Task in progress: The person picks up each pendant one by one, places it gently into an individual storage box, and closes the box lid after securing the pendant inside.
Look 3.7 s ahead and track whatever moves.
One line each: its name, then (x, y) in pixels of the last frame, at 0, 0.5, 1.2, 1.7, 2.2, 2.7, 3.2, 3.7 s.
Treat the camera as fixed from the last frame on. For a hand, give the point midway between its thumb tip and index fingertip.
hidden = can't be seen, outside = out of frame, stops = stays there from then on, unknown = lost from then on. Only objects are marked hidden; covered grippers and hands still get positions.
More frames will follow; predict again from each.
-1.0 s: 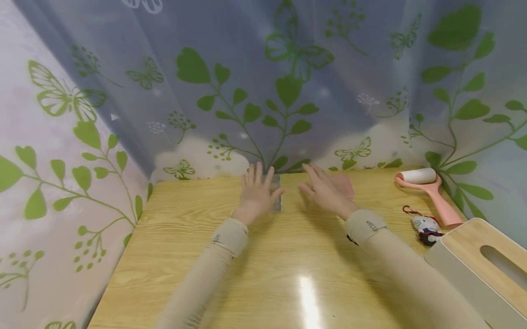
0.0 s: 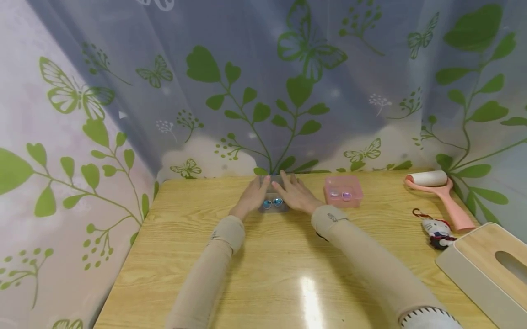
right hand: (277, 175) (277, 175) (285, 167) (283, 171) (283, 169) (285, 168) (280, 176) (279, 182)

